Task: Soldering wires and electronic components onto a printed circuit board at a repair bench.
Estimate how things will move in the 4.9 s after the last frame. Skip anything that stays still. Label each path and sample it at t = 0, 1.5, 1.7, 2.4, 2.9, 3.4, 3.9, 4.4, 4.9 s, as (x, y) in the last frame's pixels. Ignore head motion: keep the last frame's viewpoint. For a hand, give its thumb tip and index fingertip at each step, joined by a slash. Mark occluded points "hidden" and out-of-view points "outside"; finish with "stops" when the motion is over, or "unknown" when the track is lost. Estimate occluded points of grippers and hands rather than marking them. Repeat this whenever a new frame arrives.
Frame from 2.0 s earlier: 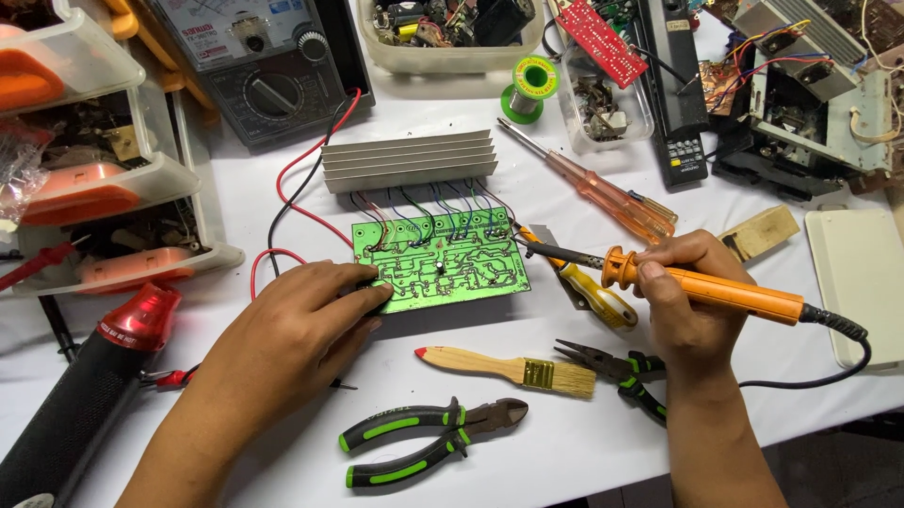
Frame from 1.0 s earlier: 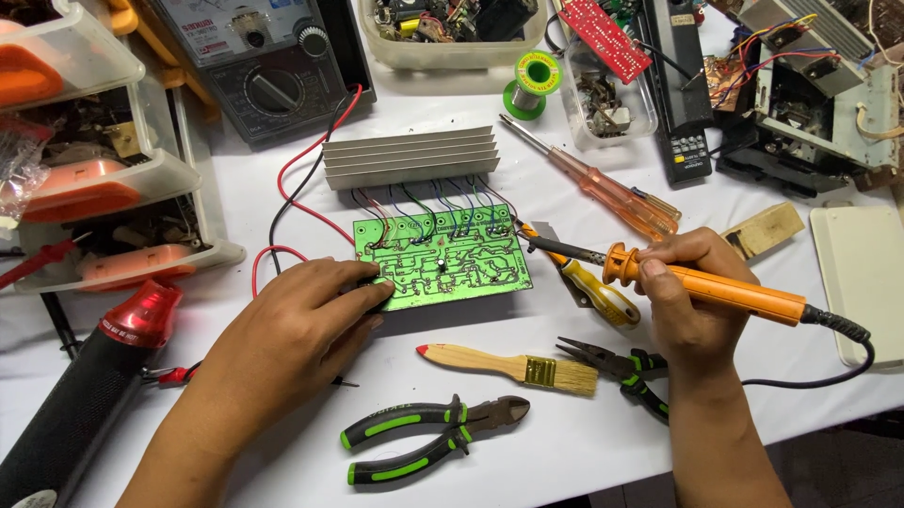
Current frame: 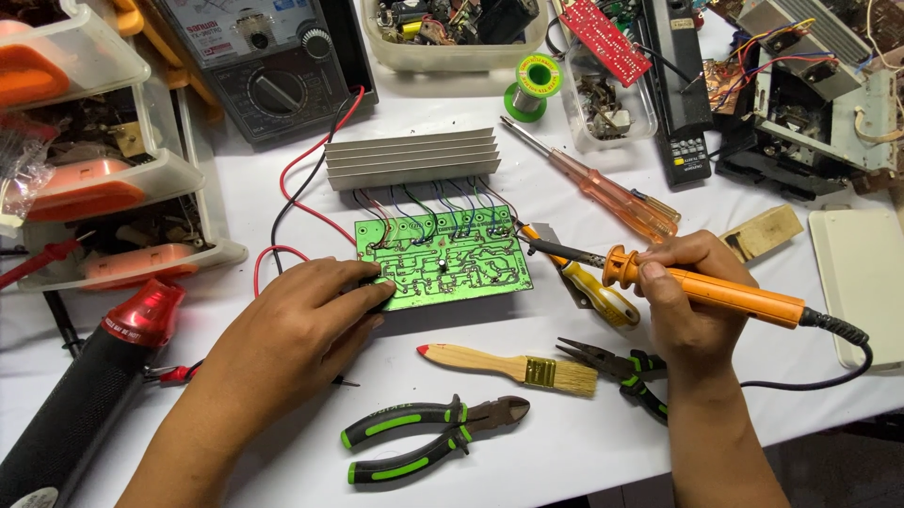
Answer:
orange soldering iron: (665, 278) (665, 281) (664, 281) (665, 280) (665, 280) (662, 281) (664, 283) (725, 281) (742, 277)
left hand: (378, 318)/(386, 291) (380, 317)/(386, 289) (379, 317)/(385, 290) (378, 316)/(386, 291) (377, 316)/(387, 290) (378, 316)/(386, 290) (378, 316)/(387, 290) (322, 293)/(327, 262) (337, 269)/(336, 264)
right hand: (652, 263)/(651, 266) (651, 267)/(650, 270) (650, 266)/(649, 269) (650, 266)/(648, 269) (653, 266)/(651, 267) (650, 266)/(648, 269) (652, 267)/(650, 269) (731, 275)/(733, 275) (765, 280)/(764, 277)

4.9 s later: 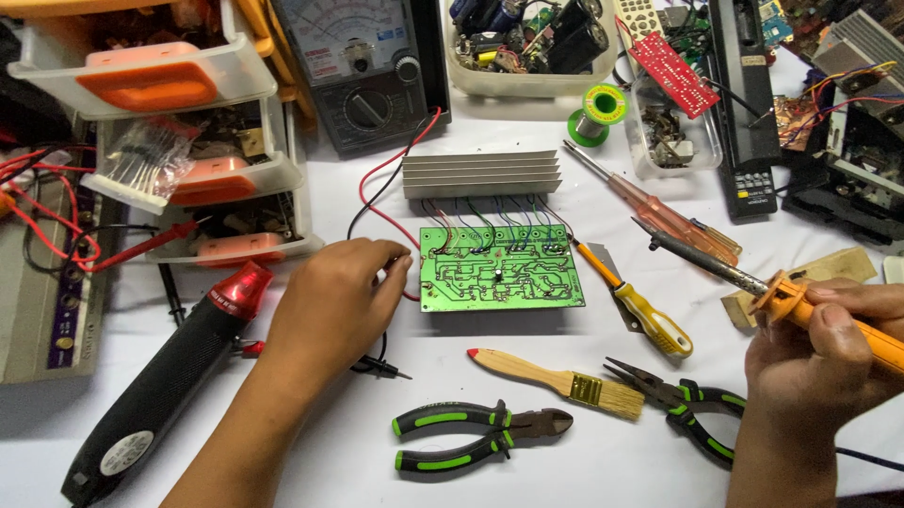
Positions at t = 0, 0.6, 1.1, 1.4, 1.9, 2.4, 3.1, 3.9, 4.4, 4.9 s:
orange soldering iron: (805, 312) (771, 250) (670, 235) (590, 235) (547, 272) (542, 273) stops
right hand: (831, 317)/(830, 314) (784, 250)/(783, 242) (655, 215)/(660, 226) (572, 220)/(578, 233) (529, 255)/(528, 257) (524, 257)/(525, 260) (521, 262)/(521, 265) (523, 261)/(522, 264) (527, 254)/(527, 258) (527, 262)/(528, 266)

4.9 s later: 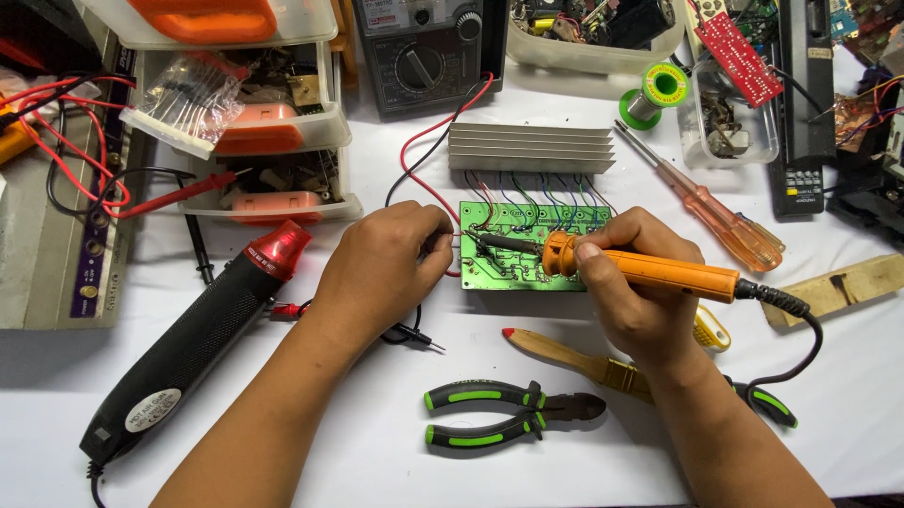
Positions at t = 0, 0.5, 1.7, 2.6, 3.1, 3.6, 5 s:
right hand: (588, 242)/(584, 247) (586, 244)/(582, 250) (578, 257)/(581, 266) stops

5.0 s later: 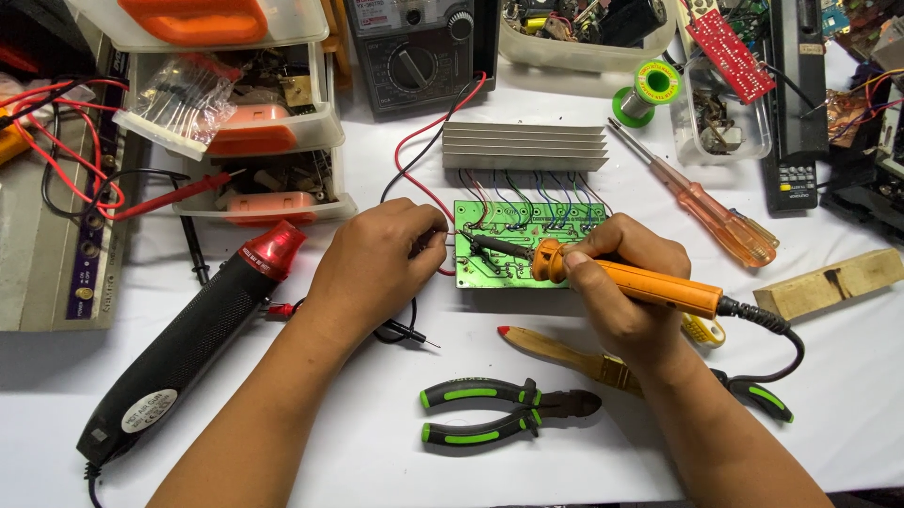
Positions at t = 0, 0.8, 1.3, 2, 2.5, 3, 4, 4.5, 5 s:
small electronic component with wire leads: (448, 238) (447, 238) (447, 238) (447, 238) (447, 239) (446, 237) (440, 225) (424, 214) (423, 212)
left hand: (438, 233)/(441, 228) (437, 234)/(441, 229) (437, 231)/(440, 227) (437, 230)/(439, 226) (436, 233)/(440, 226) (435, 231)/(439, 226) (428, 227)/(432, 224) (412, 218)/(417, 214) (408, 217)/(413, 212)

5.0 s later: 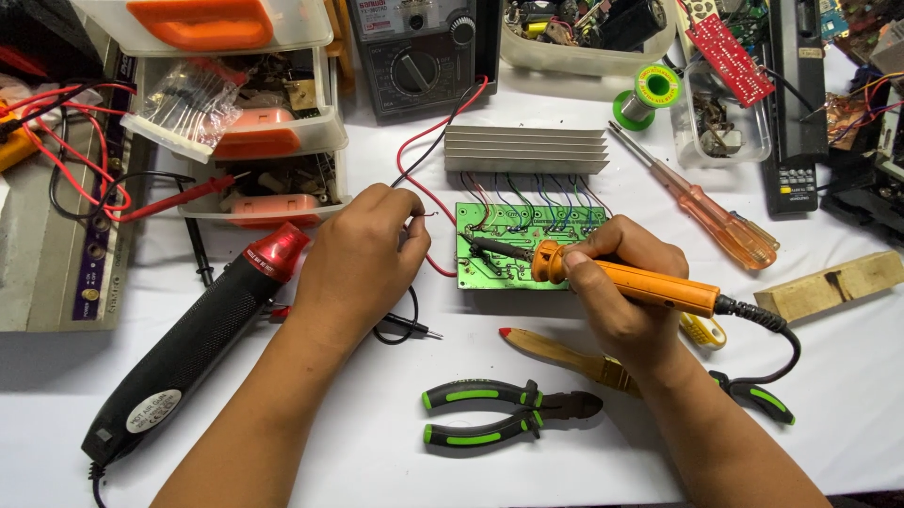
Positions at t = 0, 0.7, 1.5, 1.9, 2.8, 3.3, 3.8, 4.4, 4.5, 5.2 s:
orange soldering iron: (590, 272) (612, 270) (601, 272) (597, 269) stops
left hand: (410, 219)/(415, 214) (515, 63)/(528, 59) (388, 221)/(408, 210) (396, 275)/(394, 259) (386, 278)/(384, 264) stops
right hand: (578, 252)/(575, 261) (594, 250)/(591, 259) (585, 255)/(593, 275) stops

